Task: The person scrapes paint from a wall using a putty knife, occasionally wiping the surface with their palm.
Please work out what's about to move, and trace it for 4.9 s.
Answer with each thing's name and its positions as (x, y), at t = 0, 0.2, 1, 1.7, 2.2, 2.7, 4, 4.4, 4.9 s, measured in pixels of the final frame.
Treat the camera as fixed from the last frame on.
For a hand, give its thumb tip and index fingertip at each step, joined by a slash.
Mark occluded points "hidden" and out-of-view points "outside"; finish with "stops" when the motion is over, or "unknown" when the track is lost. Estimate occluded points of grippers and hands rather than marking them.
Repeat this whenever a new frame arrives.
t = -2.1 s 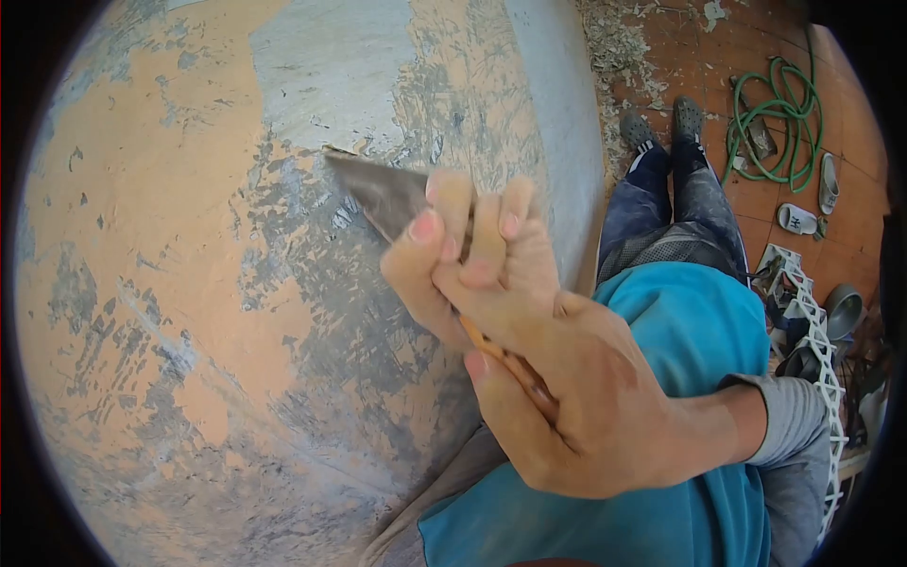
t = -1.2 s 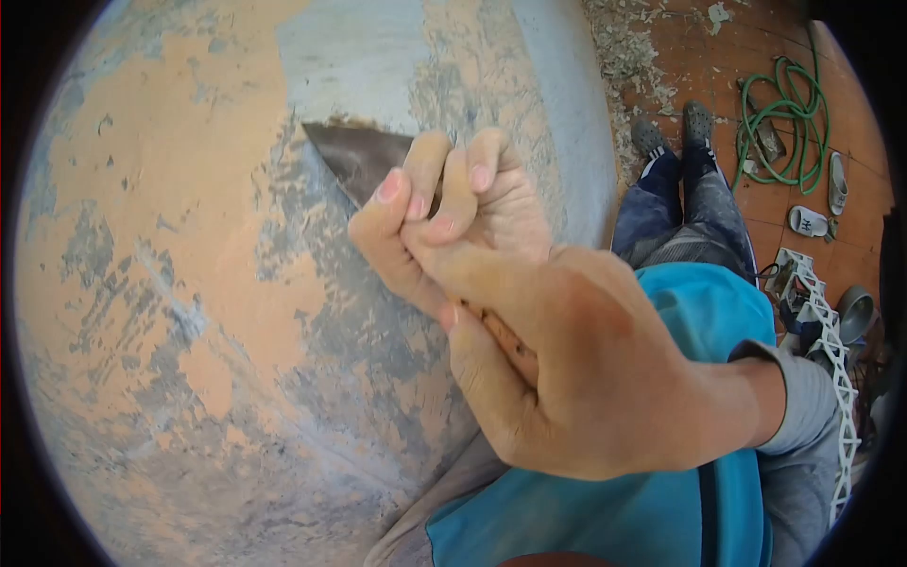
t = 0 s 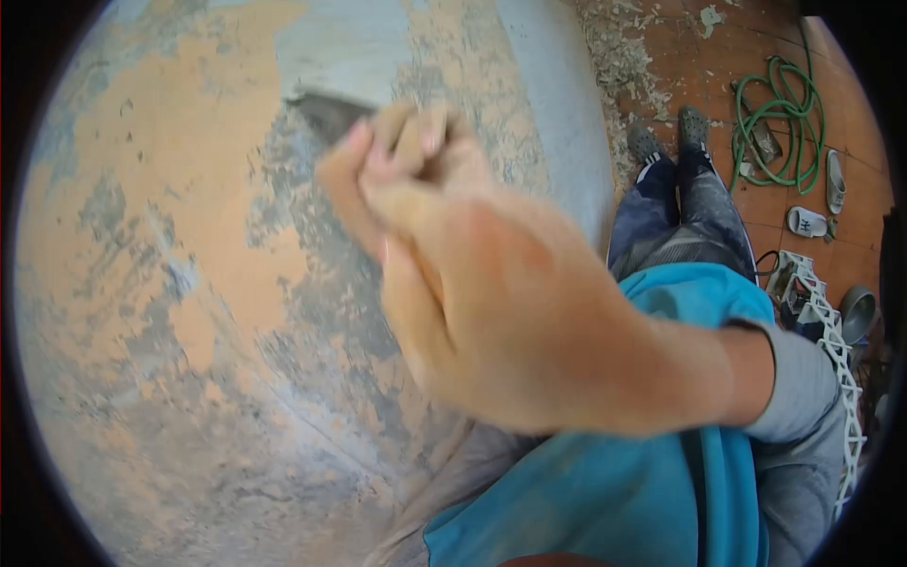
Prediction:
putty knife with orange wooden handle: (368, 164) (386, 190) (435, 192) (436, 233) (433, 185) (407, 205) (398, 155) (390, 184) (385, 145)
left hand: (337, 147)/(351, 184) (343, 154)/(348, 171) (418, 160)/(377, 142) (415, 189)/(424, 229) (409, 158)/(419, 196) (376, 148)/(388, 187) (381, 115)/(393, 163) (366, 132)/(381, 177) (365, 126)/(380, 169)
right hand: (420, 224)/(390, 171) (446, 284)/(418, 236) (493, 246)/(473, 241) (504, 321)/(479, 276) (468, 273)/(449, 236) (450, 274)/(430, 238) (463, 221)/(436, 215) (451, 249)/(417, 221) (460, 240)/(444, 254)

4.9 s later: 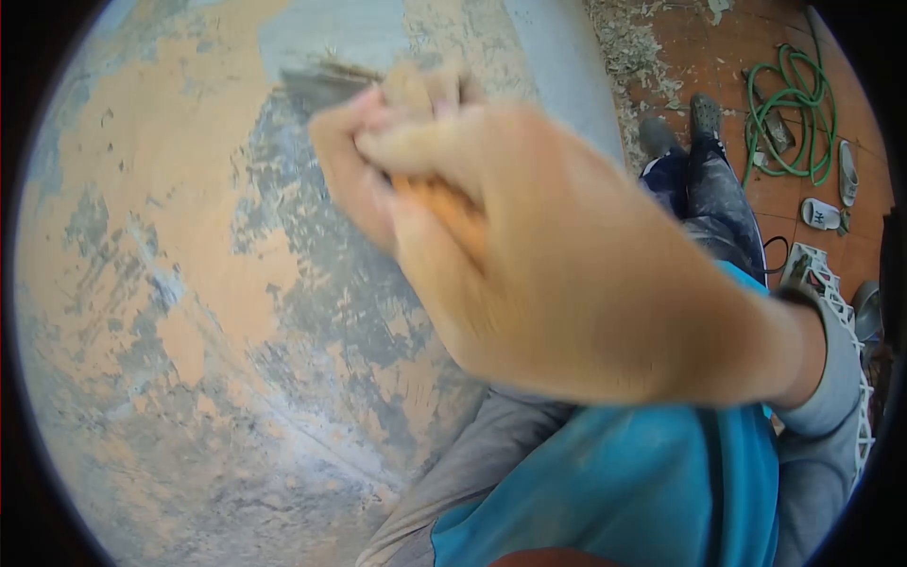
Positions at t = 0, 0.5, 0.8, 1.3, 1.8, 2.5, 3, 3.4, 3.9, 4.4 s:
putty knife with orange wooden handle: (371, 139) (385, 135) (366, 171) (373, 141) (385, 84) (381, 161) (367, 105) (587, 20) (853, 146) hidden
left hand: (353, 120)/(372, 166) (355, 102)/(374, 149) (354, 90)/(372, 135) (349, 79)/(367, 121) (351, 75)/(370, 116) (353, 110)/(375, 149) (354, 73)/(374, 111) outside/(568, 15) (547, 110)/(490, 63) (536, 184)/(503, 129)
right hand: (456, 245)/(440, 260) (448, 222)/(420, 224) (441, 162)/(408, 165) (438, 185)/(430, 214) (457, 107)/(408, 120) (429, 219)/(397, 161) (417, 228)/(392, 199) (664, 65)/(630, 17) (863, 189)/(842, 156) unknown

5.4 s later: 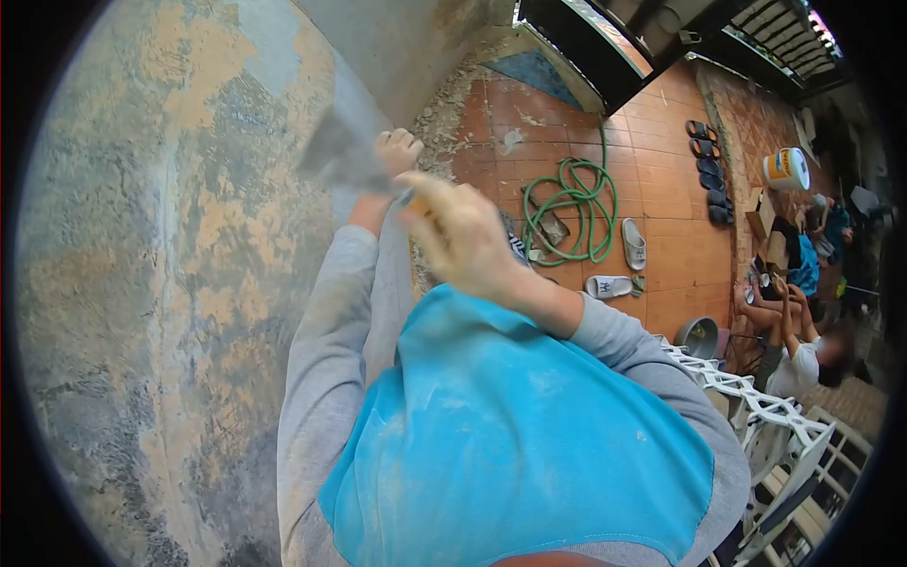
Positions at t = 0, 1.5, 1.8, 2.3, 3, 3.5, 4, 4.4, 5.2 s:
putty knife with orange wooden handle: (371, 174) (346, 355) (349, 298) (370, 285) (513, 150) (330, 113) (308, 102) (303, 104) (297, 114)
left hand: (414, 164)/(414, 146) (434, 210)/(432, 203) (435, 215)/(430, 208) (433, 194)/(430, 191) (471, 174)/(477, 187) (326, 93)/(332, 106) (296, 103)/(310, 104) (303, 105)/(309, 104) (272, 128)/(297, 108)
right hand: (421, 212)/(415, 182) (396, 313)/(357, 294) (401, 302)/(364, 292) (428, 296)/(384, 282) (516, 187)/(510, 153) (342, 130)/(344, 119) (330, 99)/(317, 112) (314, 114)/(316, 127) (298, 134)/(309, 135)

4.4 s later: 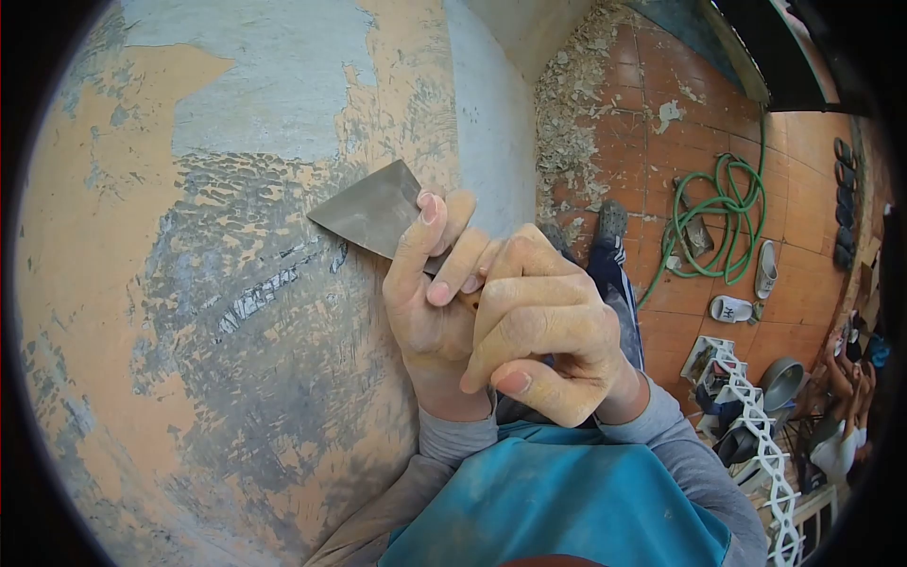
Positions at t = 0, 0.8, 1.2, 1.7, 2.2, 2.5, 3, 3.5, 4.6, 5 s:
putty knife with orange wooden handle: (417, 247) (399, 236) (396, 228) (403, 218) (403, 213) (398, 231) (402, 245) (388, 226) (375, 218) (379, 226)
left hand: (411, 204)/(428, 213) (338, 230)/(393, 194) (356, 211)/(391, 194) (401, 196)/(403, 188) (400, 198)/(394, 184) (399, 211)/(392, 203) (401, 220)/(394, 201) (396, 238)/(388, 211) (403, 198)/(388, 183) (388, 197)/(383, 183)
right hand: (483, 390)/(482, 374) (439, 418)/(464, 389) (408, 411)/(449, 377) (422, 382)/(480, 356) (436, 356)/(472, 337) (428, 359)/(460, 341) (435, 365)/(470, 358) (416, 365)/(468, 356) (414, 355)/(463, 346) (422, 362)/(469, 351)

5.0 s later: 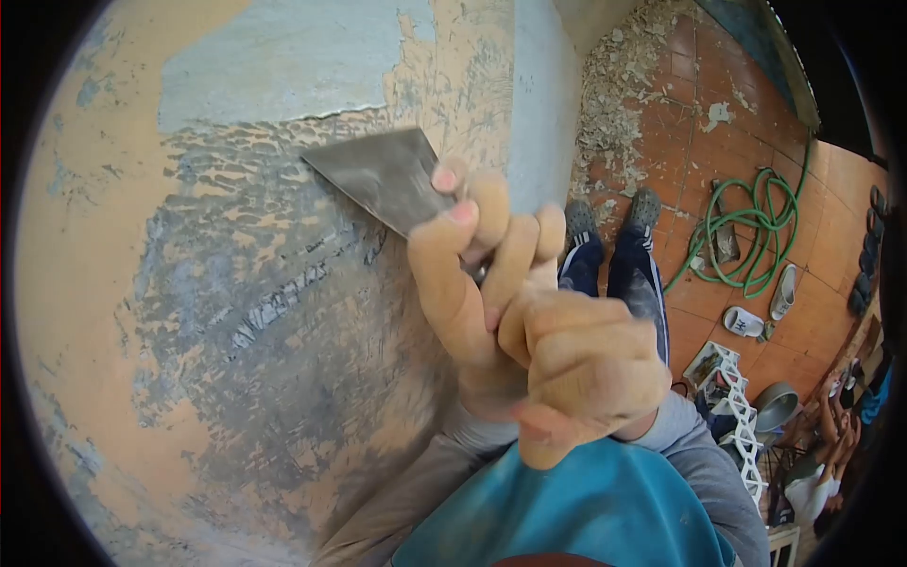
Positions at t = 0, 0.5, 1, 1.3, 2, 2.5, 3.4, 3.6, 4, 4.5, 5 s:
putty knife with orange wooden handle: (441, 234) (453, 255) (433, 266) (422, 243) (423, 204) (431, 234) (492, 191) (572, 230) (658, 356) (821, 455) hidden
left hand: (451, 192)/(443, 171) (449, 213)/(442, 184) (446, 212)/(439, 175) (430, 204)/(430, 169) (422, 184)/(410, 157) (449, 204)/(432, 174) (475, 141)/(476, 136) (591, 192)/(573, 175) (699, 371)/(678, 311) (385, 134)/(426, 105) (358, 96)/(358, 60)
right hand: (483, 412)/(531, 397) (496, 437)/(534, 406) (475, 456)/(522, 415) (456, 435)/(507, 404) (462, 398)/(518, 398) (459, 417)/(524, 407) (607, 325)/(615, 329) (648, 317)/(650, 310) (630, 409)/(684, 335) (792, 477)/(814, 436) unknown

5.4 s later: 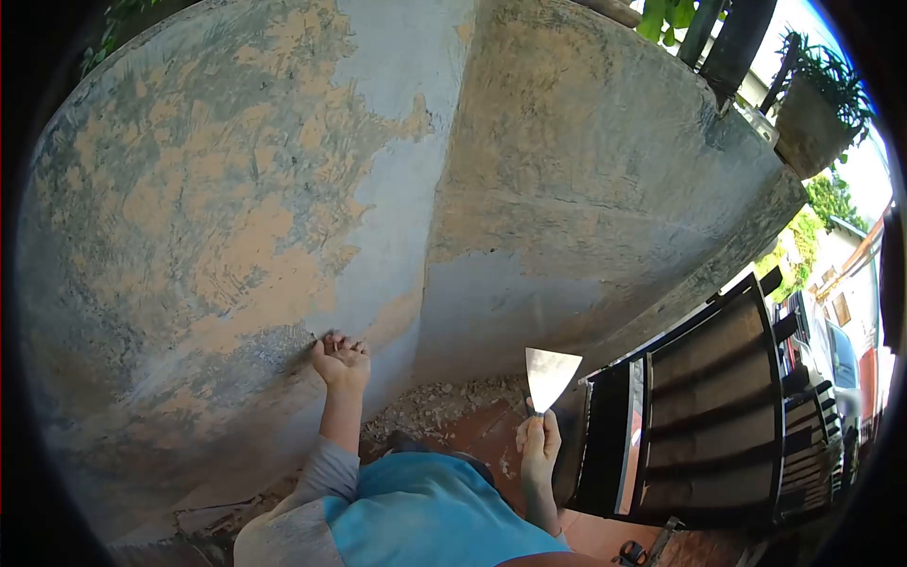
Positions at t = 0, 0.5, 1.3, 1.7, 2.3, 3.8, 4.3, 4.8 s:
putty knife with orange wooden handle: (543, 400) (462, 299) (455, 229) (460, 223) (451, 231) (328, 383) (303, 377) (297, 372)
left hand: (318, 341)/(327, 341) (317, 345)/(307, 351) (318, 338)/(314, 341) (320, 340)/(318, 341) (327, 339)/(322, 343) (326, 357)/(338, 353) (312, 355)/(318, 346) (308, 350)/(317, 346)
right hand: (538, 419)/(529, 403) (467, 320)/(450, 307) (474, 233)/(449, 244) (481, 230)/(453, 238) (471, 237)/(448, 245) (336, 408)/(340, 383) (310, 400)/(316, 371) (302, 398)/(309, 372)

